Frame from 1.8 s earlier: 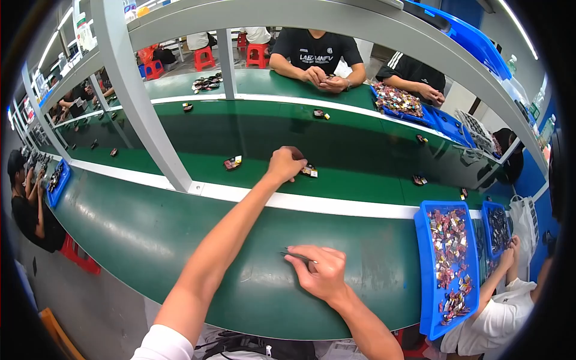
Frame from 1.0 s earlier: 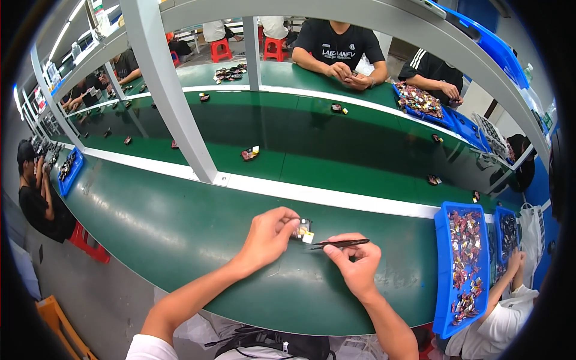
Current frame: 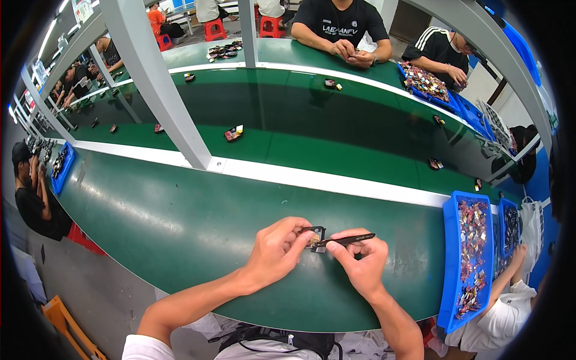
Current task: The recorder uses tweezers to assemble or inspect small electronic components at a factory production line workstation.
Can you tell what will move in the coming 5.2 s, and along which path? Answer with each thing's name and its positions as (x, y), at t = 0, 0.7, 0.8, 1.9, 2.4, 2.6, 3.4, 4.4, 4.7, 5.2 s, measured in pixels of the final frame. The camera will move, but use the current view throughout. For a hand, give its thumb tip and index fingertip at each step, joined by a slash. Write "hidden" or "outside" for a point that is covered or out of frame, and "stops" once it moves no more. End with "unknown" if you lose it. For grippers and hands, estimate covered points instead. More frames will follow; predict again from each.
black tweezers: (344, 240) (346, 238) (346, 237) (353, 242) (353, 244) (352, 246) (354, 247) (354, 246) (354, 248) (350, 256)
left hand: (309, 234)/(308, 226) (310, 237)/(312, 229) (310, 237)/(312, 229) (313, 233)/(317, 228) (315, 235)/(317, 227) (315, 235)/(317, 227) (317, 238)/(320, 231) (315, 237)/(318, 228) stops
right hand: (331, 244)/(335, 238) (334, 240)/(337, 236) (335, 240)/(338, 236) (338, 243)/(342, 239) (337, 245)/(342, 241) (336, 245)/(342, 241) (338, 247)/(344, 243) (338, 247)/(343, 243) (336, 248)/(341, 244) (333, 252)/(337, 251)

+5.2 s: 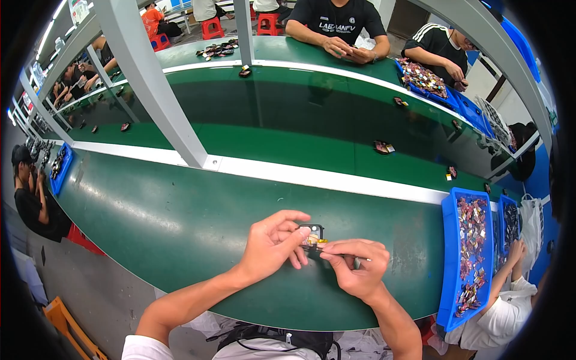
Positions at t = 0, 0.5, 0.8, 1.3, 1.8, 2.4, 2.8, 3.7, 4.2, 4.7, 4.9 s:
black tweezers: (343, 255) (342, 256) (338, 255) (327, 256) (329, 243) (327, 246) (335, 237) (344, 236) (344, 235) (348, 231) (348, 231)
small black electronic module with battery: (312, 237) (312, 237) (309, 238) (307, 241) (279, 130) (232, 124) stops
small black electronic module with battery: (383, 147) (383, 147) (383, 147) (383, 147) (383, 147) (370, 141) (360, 167) (315, 231) stops
left hand: (305, 232)/(310, 222) (307, 234)/(313, 224) (308, 238)/(313, 223) (302, 234)/(307, 224) (268, 124)/(264, 120) (344, 133)/(336, 134) (323, 151)/(319, 152) (308, 225)/(307, 219) (308, 225)/(308, 218) stops
right hand: (325, 250)/(329, 250) (325, 251)/(328, 252) (323, 251)/(325, 251) (317, 252)/(319, 252) (320, 241)/(325, 238) (317, 243)/(322, 240) (322, 237)/(328, 232) (332, 238)/(337, 234) (332, 238)/(337, 233) (335, 233)/(337, 227) (334, 234)/(337, 228)

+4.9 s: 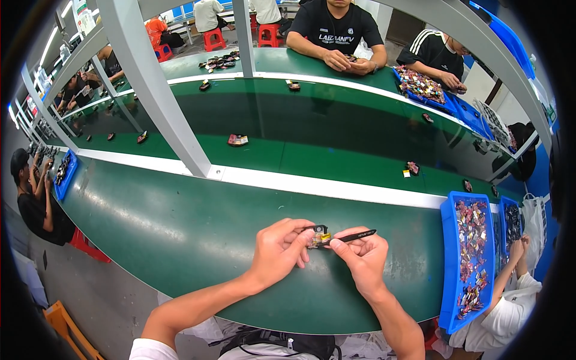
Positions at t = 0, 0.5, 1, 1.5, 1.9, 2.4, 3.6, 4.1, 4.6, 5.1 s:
black tweezers: (347, 238) (349, 251) (349, 252) (350, 251) (345, 255) (341, 264) (334, 252) (331, 250) (328, 253) (329, 255)
small black electronic module with battery: (318, 237) (319, 239) (319, 241) (318, 239) (317, 241) (318, 242) (311, 229) (259, 144) (244, 142) (244, 142)
small black electronic module with battery: (412, 167) (412, 167) (412, 167) (412, 167) (412, 167) (412, 167) (412, 167) (412, 167) (412, 167) (384, 166)
left hand: (311, 234)/(313, 227) (311, 233)/(315, 228) (310, 234)/(316, 229) (308, 233)/(314, 228) (309, 234)/(315, 228) (311, 236)/(316, 229) (308, 225)/(309, 217) (261, 123)/(258, 119) (354, 150)/(357, 146) (347, 158)/(350, 151)
right hand: (335, 241)/(337, 235) (331, 247)/(337, 244) (329, 250)/(335, 247) (331, 250)/(337, 245) (327, 254)/(334, 249) (328, 257)/(330, 258) (325, 249)/(329, 249) (321, 246)/(325, 243) (319, 249)/(324, 246) (321, 251)/(325, 249)

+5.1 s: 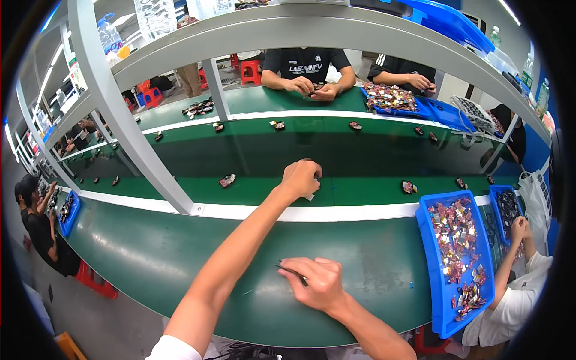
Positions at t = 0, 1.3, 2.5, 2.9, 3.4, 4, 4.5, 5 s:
black tweezers: (293, 273) (306, 262) (305, 262) (306, 262) (311, 256) (314, 263) (308, 273) (309, 272)
small black electronic module with battery: (312, 185) (232, 257) (241, 259) (242, 260) (243, 256) (245, 253) (242, 253) (241, 251)
left hand: (315, 183)/(317, 176) (265, 257)/(267, 254) (271, 263)/(271, 259) (270, 263)/(272, 259) (269, 262)/(277, 254) (267, 259)/(274, 252) stops
right hand: (287, 270)/(288, 267) (294, 267)/(297, 261) (294, 267)/(296, 262) (295, 267)/(295, 263) (299, 261)/(301, 257) (296, 268)/(301, 263) (290, 272)/(294, 268) (292, 271)/(296, 266)

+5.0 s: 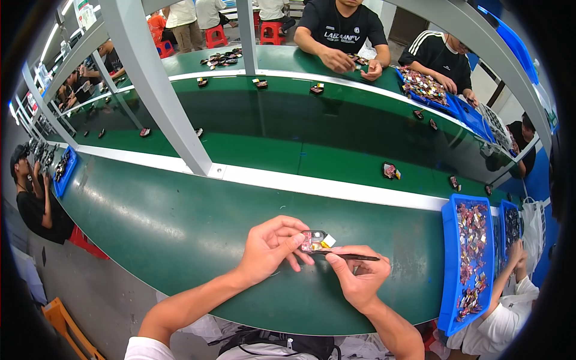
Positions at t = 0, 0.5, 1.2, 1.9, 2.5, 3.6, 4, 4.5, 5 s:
black tweezers: (348, 256) (346, 258) (341, 258) (333, 268) (324, 265) (329, 248) (325, 251) (324, 254) (324, 256)
small black electronic module with battery: (314, 242) (312, 239) (310, 244) (313, 248) (312, 251) (275, 145) stops
small black electronic module with battery: (390, 170) (390, 170) (390, 170) (390, 170) (390, 170) (390, 170) (390, 170) (377, 175) (374, 191)
left hand: (301, 236)/(306, 228) (299, 236)/(304, 226) (298, 237)/(303, 231) (308, 248)/(306, 235) (303, 247)/(301, 237) (250, 135)/(246, 130) (314, 150)/(314, 145) (320, 158)/(318, 152) (287, 169)/(286, 171)
right hand: (329, 254)/(335, 249) (329, 255)/(334, 252) (323, 258)/(329, 252) (319, 262)/(320, 263) (313, 261)/(315, 261) (321, 246)/(325, 243) (316, 250)/(321, 246) stops

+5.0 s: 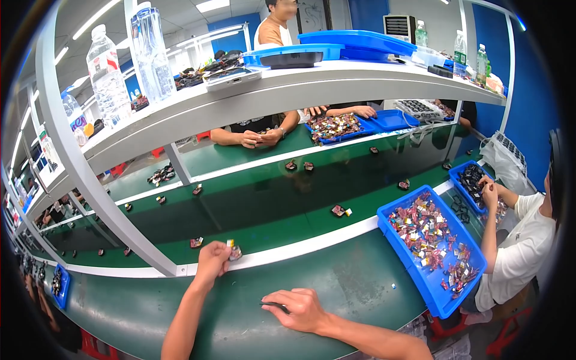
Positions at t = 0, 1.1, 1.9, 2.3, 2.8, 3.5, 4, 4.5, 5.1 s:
black tweezers: (275, 305) (278, 304) (280, 302) (293, 292) (293, 296) (296, 293) stops
small black electronic module with battery: (233, 252) (230, 292) (227, 291) (235, 297) (245, 301) (253, 302) (266, 296) (278, 294) (277, 293)
left hand: (230, 251)/(231, 252) (239, 293)/(241, 291) (240, 292)/(243, 291) (252, 298)/(254, 296) (261, 302)/(259, 299) (267, 305)/(266, 301) (260, 304)/(263, 299) (254, 302)/(256, 295) (254, 301)/(255, 295)
right hand: (268, 305)/(268, 302) (270, 306)/(272, 302) (270, 307)/(272, 303) (282, 299)/(284, 295) (284, 299)/(285, 295) (287, 301)/(288, 297) (285, 297)/(284, 293) stops

